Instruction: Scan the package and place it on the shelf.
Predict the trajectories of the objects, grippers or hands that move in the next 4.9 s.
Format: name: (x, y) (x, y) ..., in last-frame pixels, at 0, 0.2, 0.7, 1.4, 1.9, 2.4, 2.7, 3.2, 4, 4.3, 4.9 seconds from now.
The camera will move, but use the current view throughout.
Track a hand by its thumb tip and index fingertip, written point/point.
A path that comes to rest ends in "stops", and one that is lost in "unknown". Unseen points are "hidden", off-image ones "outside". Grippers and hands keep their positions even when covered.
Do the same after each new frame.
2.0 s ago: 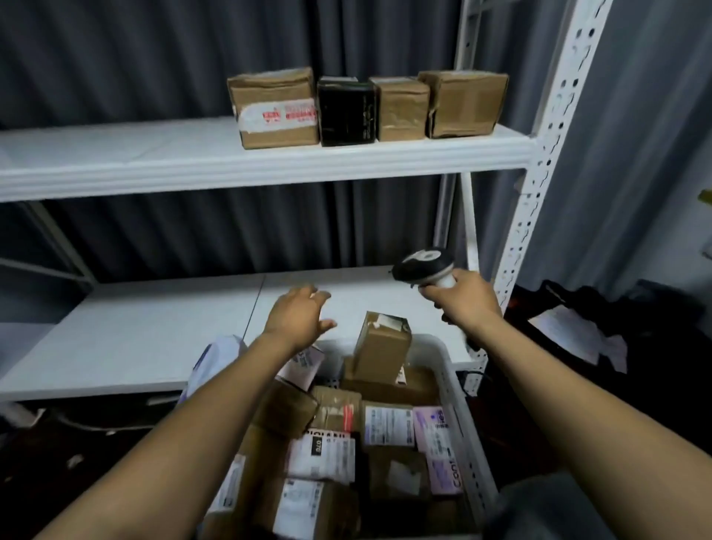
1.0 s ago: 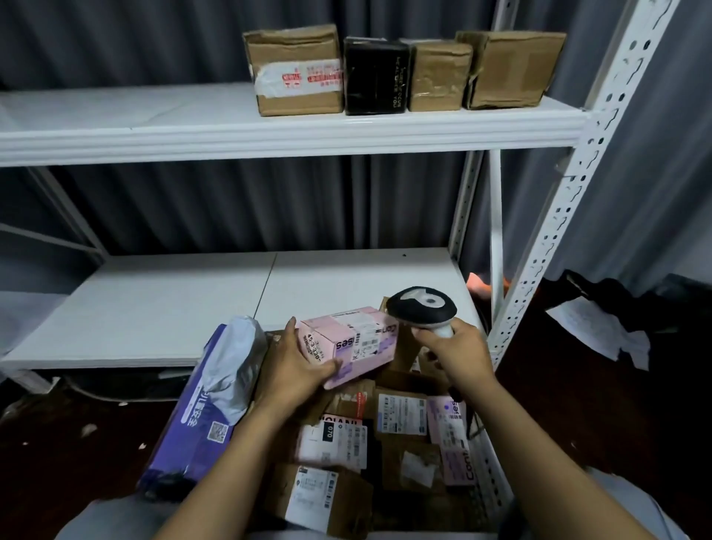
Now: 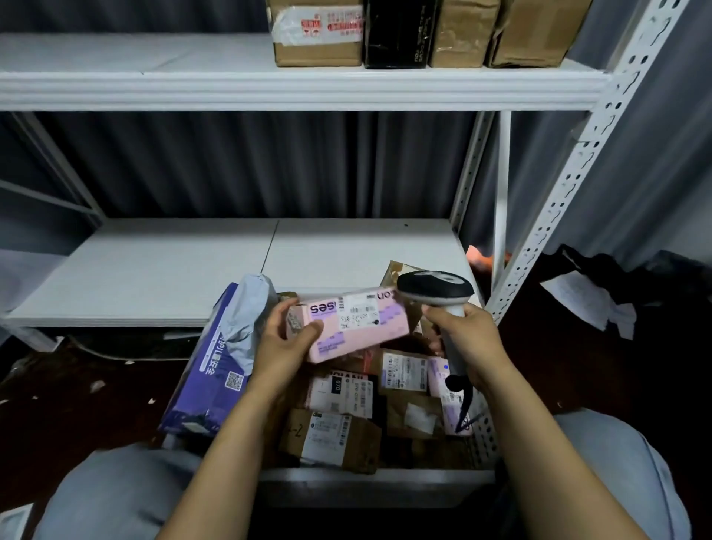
black and white barcode scanner: (438, 296) (438, 297) (449, 288) (440, 194) (463, 14) (462, 12) outside outside (420, 37) (406, 169) (386, 311)
pink printed box: (349, 324) (335, 313) (331, 314) (315, 223) (294, 22) (314, 25) (305, 37) (316, 36) (307, 35) stops
left hand: (317, 324)/(303, 299) (305, 319)/(286, 297) (303, 321)/(284, 297) (313, 253)/(264, 212) (324, 79)/(252, 4) (290, 15)/outside (259, 40)/outside (298, 47)/outside (311, 80)/(299, 29) (304, 201)/(294, 165) (302, 364)/(299, 314)
right hand: (422, 308)/(430, 314) (423, 310)/(433, 318) (434, 304)/(440, 309) (415, 212)/(428, 219) (433, 43)/(449, 65) (443, 38)/(456, 53) (411, 14)/(421, 26) outside/(412, 14) (406, 57)/(423, 70) (396, 194)/(407, 199) (376, 330)/(390, 332)

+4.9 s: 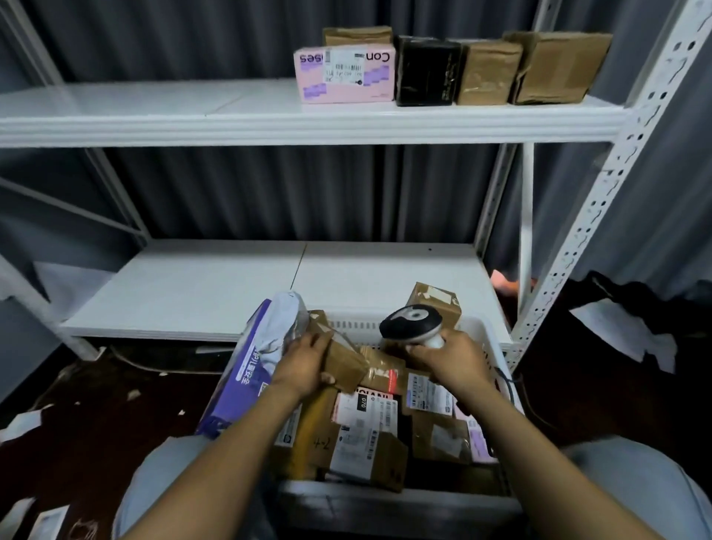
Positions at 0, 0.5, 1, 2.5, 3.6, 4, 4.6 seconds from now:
black and white barcode scanner: (415, 327) (414, 340) (446, 318) (434, 337) (430, 209) (460, 82) (437, 57)
brown taped box with white and yellow label: (338, 359) (335, 352) (376, 339) (337, 353) (313, 225) (327, 109) (337, 104)
left hand: (331, 378)/(329, 329) (323, 380)/(321, 330) (361, 381)/(343, 326) (315, 372)/(300, 343) (268, 224)/(266, 225) (279, 70)/(280, 92) (325, 50)/(250, 49)
right hand: (405, 345)/(419, 348) (409, 359)/(418, 364) (429, 322)/(422, 319) (425, 357)/(430, 350) (410, 228)/(422, 234) (433, 101)/(449, 114) (419, 73)/(430, 85)

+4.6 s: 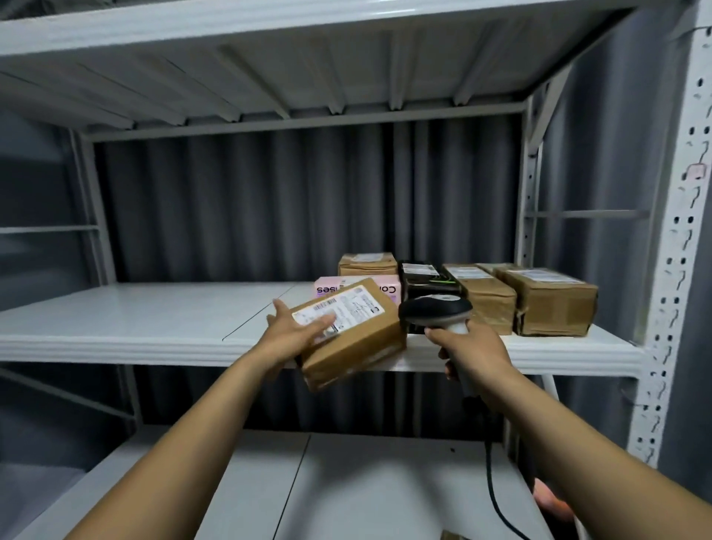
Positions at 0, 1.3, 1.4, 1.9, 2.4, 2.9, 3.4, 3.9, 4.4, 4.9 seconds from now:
black and white barcode scanner: (439, 314) (407, 289) (413, 287) (446, 281) (456, 311) (540, 470) outside outside outside outside
brown taped box with white and yellow label: (348, 332) (357, 338) (357, 333) (364, 313) (366, 313) (350, 310) stops
small brown box with white sticker: (454, 536) (454, 536) (454, 536) (454, 536) (454, 536) (454, 536) outside outside outside outside
left hand: (338, 308)/(274, 294) (333, 363)/(330, 300) (335, 347)/(328, 297) (350, 316)/(337, 288) (357, 329)/(347, 295) (407, 508)/(399, 456) outside outside/(451, 524) outside outside
right hand: (425, 327)/(436, 335) (390, 305)/(406, 308) (397, 304)/(411, 308) (436, 298)/(446, 302) (445, 327)/(456, 332) (539, 500)/(548, 496) outside outside outside outside

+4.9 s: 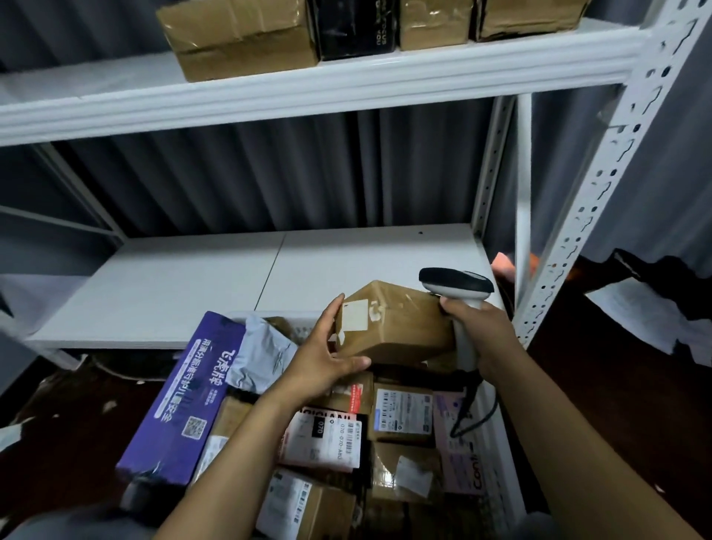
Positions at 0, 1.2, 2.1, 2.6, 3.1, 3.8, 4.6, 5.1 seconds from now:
black and white barcode scanner: (459, 292) (420, 301) (413, 319) (405, 312) (351, 257) outside outside outside
small brown box with white sticker: (392, 324) (323, 332) (303, 334) (304, 329) (227, 272) outside (148, 35) (164, 29)
left hand: (373, 364)/(345, 294) (301, 348)/(272, 310) (278, 323)/(272, 295) (274, 320)/(265, 289) (156, 288)/(151, 268) outside (126, 37)/outside (135, 48)/outside
right hand: (441, 296)/(445, 300) (417, 325)/(423, 316) (423, 343)/(423, 329) (410, 338)/(416, 325) (335, 289)/(348, 290) outside outside outside

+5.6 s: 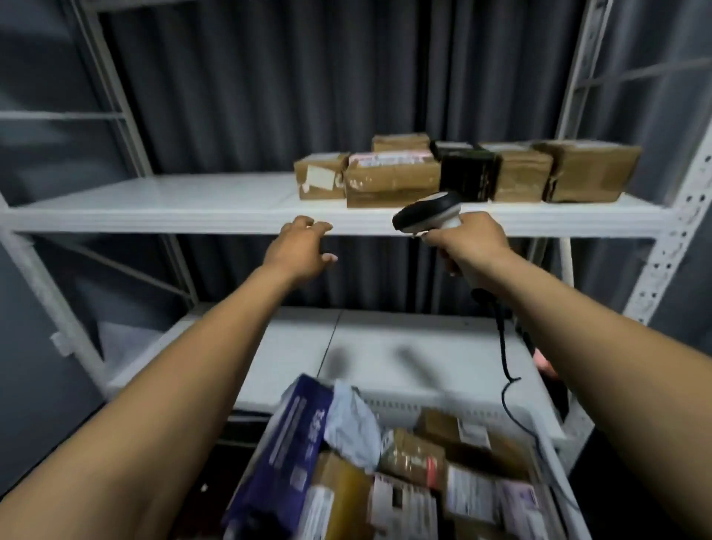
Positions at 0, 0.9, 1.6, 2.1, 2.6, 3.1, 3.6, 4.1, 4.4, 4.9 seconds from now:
black and white barcode scanner: (432, 216) (344, 413) (350, 420) (362, 446) (375, 437) (400, 424) (405, 418) (373, 377) (327, 310) (314, 189)
long purple box with cartoon: (284, 459) (281, 455) (290, 437) (311, 444) (308, 452) (313, 466) (312, 466) (269, 439) (205, 370) (200, 202)
left hand: (333, 255)/(327, 223) (279, 474)/(269, 458) (311, 481)/(267, 436) (317, 490)/(294, 441) (291, 493)/(292, 432) (283, 511)/(289, 442) (283, 509)/(289, 443) (251, 471)/(249, 424) (176, 369)/(184, 351) (186, 188)/(189, 199)
right hand: (423, 237)/(435, 244) (340, 438)/(350, 437) (342, 444)/(347, 444) (351, 465)/(354, 466) (373, 462)/(378, 454) (400, 452)/(409, 444) (405, 445)/(412, 434) (364, 401)/(373, 402) (314, 337)/(325, 344) (299, 209)/(311, 220)

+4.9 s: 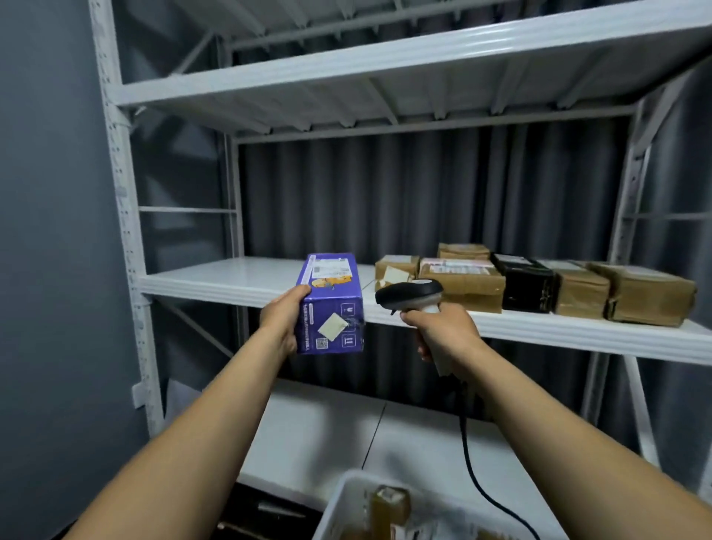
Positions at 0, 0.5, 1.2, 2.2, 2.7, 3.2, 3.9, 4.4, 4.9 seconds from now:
black and white barcode scanner: (414, 298) (422, 273) (444, 260) (450, 268) (462, 396) (449, 516) outside outside (480, 513)
long purple box with cartoon: (330, 301) (350, 279) (357, 269) (365, 264) (362, 280) (362, 280) hidden hidden hidden
wide yellowish-brown box with white label: outside outside outside outside outside outside outside outside (418, 534)
left hand: (315, 287)/(314, 294) (350, 275)/(338, 256) (354, 283)/(359, 253) (371, 292)/(369, 264) (382, 432)/(379, 406) outside outside outside outside/(391, 505)
right hand: (400, 313)/(409, 322) (415, 288)/(419, 294) (437, 270)/(444, 278) (441, 278)/(449, 285) (455, 414)/(464, 420) outside outside outside (468, 526)/(469, 531)

